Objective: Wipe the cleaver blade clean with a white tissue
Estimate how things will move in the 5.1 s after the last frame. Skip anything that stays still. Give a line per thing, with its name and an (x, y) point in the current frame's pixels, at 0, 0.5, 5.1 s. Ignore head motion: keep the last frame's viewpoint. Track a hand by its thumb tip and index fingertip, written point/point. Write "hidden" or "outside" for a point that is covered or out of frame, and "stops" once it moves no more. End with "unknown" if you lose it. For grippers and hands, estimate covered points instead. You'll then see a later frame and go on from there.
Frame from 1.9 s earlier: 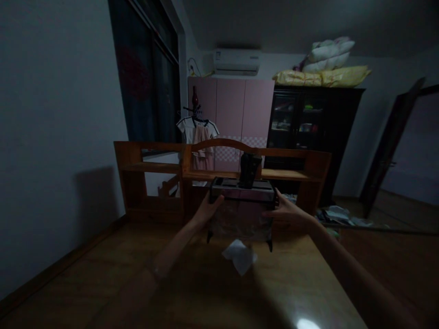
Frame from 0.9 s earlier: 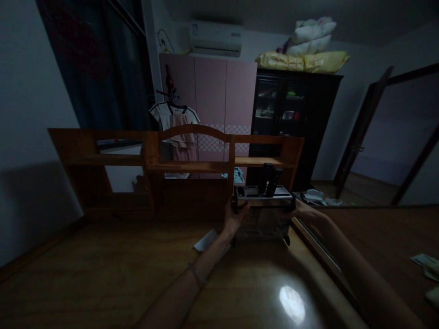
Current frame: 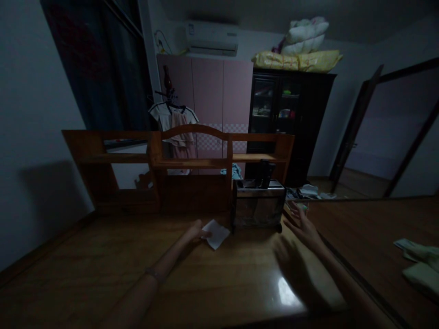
white tissue: (215, 234) (270, 248) (272, 252)
left hand: (213, 235)/(206, 230) (265, 247)/(265, 247) (220, 201)/(213, 194)
right hand: (286, 220)/(293, 202) (281, 244)/(273, 233) unknown

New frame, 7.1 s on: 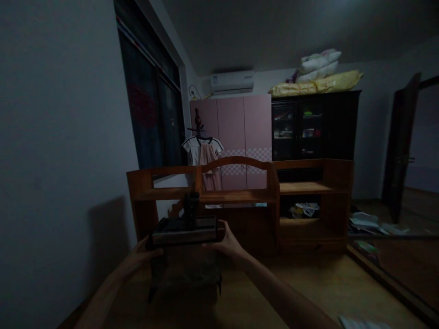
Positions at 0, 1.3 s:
left hand: (163, 246)/(165, 235) (191, 214)/(169, 201)
right hand: (205, 247)/(216, 222) (232, 265)/(235, 250)

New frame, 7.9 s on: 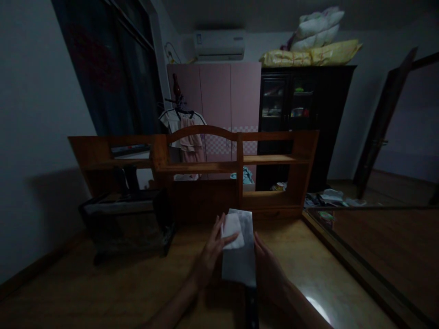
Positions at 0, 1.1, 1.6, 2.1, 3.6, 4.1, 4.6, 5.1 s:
white tissue: (233, 231) (215, 230) (215, 237) (213, 239) (212, 239) (214, 240) stops
steel cleaver with black handle: (241, 260) (226, 271) (228, 275) stops
left hand: (225, 242)/(237, 233) (213, 226)/(224, 227) (222, 240)/(223, 230) (222, 241)/(222, 236) (221, 240)/(218, 240) (222, 244)/(221, 231) (215, 230)/(219, 227) (220, 237)/(219, 227)
right hand: (250, 238)/(237, 231) (227, 268)/(223, 250) (229, 274)/(224, 252) (231, 273)/(224, 247) (230, 272)/(224, 253) stops

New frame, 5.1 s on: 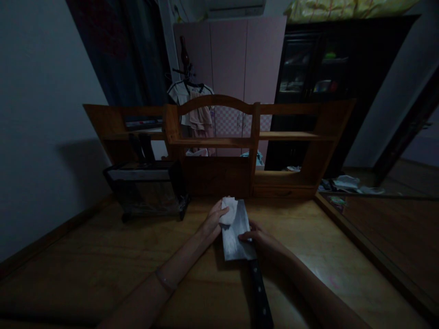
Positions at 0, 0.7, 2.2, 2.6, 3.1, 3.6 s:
left hand: (232, 208)/(231, 199) (235, 207)/(233, 206) (236, 209)/(234, 206) (237, 208)/(235, 206) (234, 208)/(236, 208) (229, 204)/(229, 205)
right hand: (242, 237)/(236, 223) (243, 237)/(236, 221) (243, 237)/(237, 221) (243, 234)/(239, 221) (242, 231)/(242, 215) (240, 238)/(236, 219)

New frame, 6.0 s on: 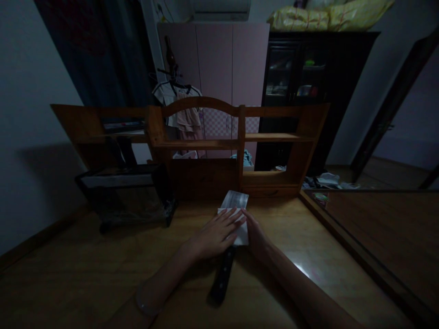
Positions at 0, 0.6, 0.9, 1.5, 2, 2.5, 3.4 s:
white tissue: (235, 225) (230, 213) (231, 212) (233, 212) (234, 211) (234, 212) (230, 212)
steel cleaver with black handle: (233, 225) (238, 215) (240, 214) (241, 214) (241, 214) stops
left hand: (236, 235)/(247, 219) (229, 219)/(236, 200) (230, 218)/(232, 202) (227, 215)/(233, 205) (228, 217)/(235, 202) (228, 218)/(235, 201) (234, 226)/(245, 210)
right hand: (243, 212)/(235, 210) (246, 205)/(241, 200) (249, 205)/(241, 200) (248, 205)/(242, 202) (245, 207)/(244, 201) (244, 208)/(243, 201) (247, 205)/(235, 204)

